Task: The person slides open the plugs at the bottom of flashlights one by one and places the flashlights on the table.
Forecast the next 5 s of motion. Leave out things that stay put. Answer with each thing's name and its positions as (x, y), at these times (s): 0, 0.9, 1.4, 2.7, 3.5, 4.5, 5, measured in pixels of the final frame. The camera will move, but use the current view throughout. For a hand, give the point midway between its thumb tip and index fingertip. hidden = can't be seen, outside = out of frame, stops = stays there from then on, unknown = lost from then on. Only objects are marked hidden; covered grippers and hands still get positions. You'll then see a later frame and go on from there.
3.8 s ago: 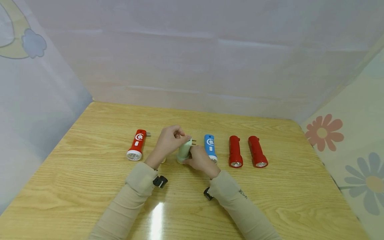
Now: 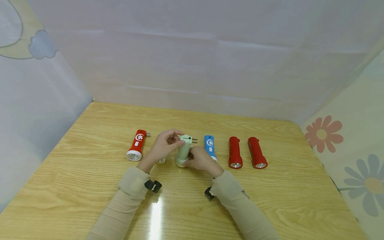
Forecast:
right hand: (187, 161) (188, 163) (188, 162) (188, 161) (189, 157) (189, 153) (189, 152)

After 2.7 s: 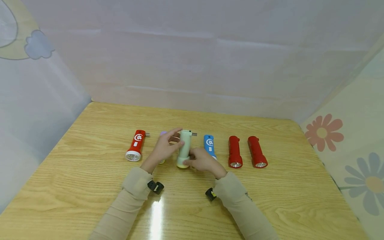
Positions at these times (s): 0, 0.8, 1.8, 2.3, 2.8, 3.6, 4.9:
right hand: (187, 161) (188, 157) stops

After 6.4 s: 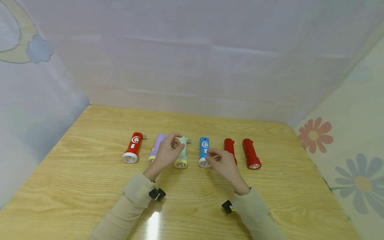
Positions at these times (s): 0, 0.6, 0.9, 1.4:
left hand: (187, 142) (194, 142) (197, 143) (202, 139)

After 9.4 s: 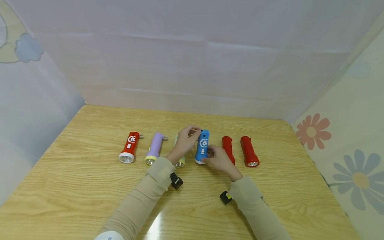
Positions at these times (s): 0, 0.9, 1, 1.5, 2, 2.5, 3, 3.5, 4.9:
left hand: (204, 130) (206, 132) (206, 132) (206, 133) (207, 135) (207, 138) (207, 140) stops

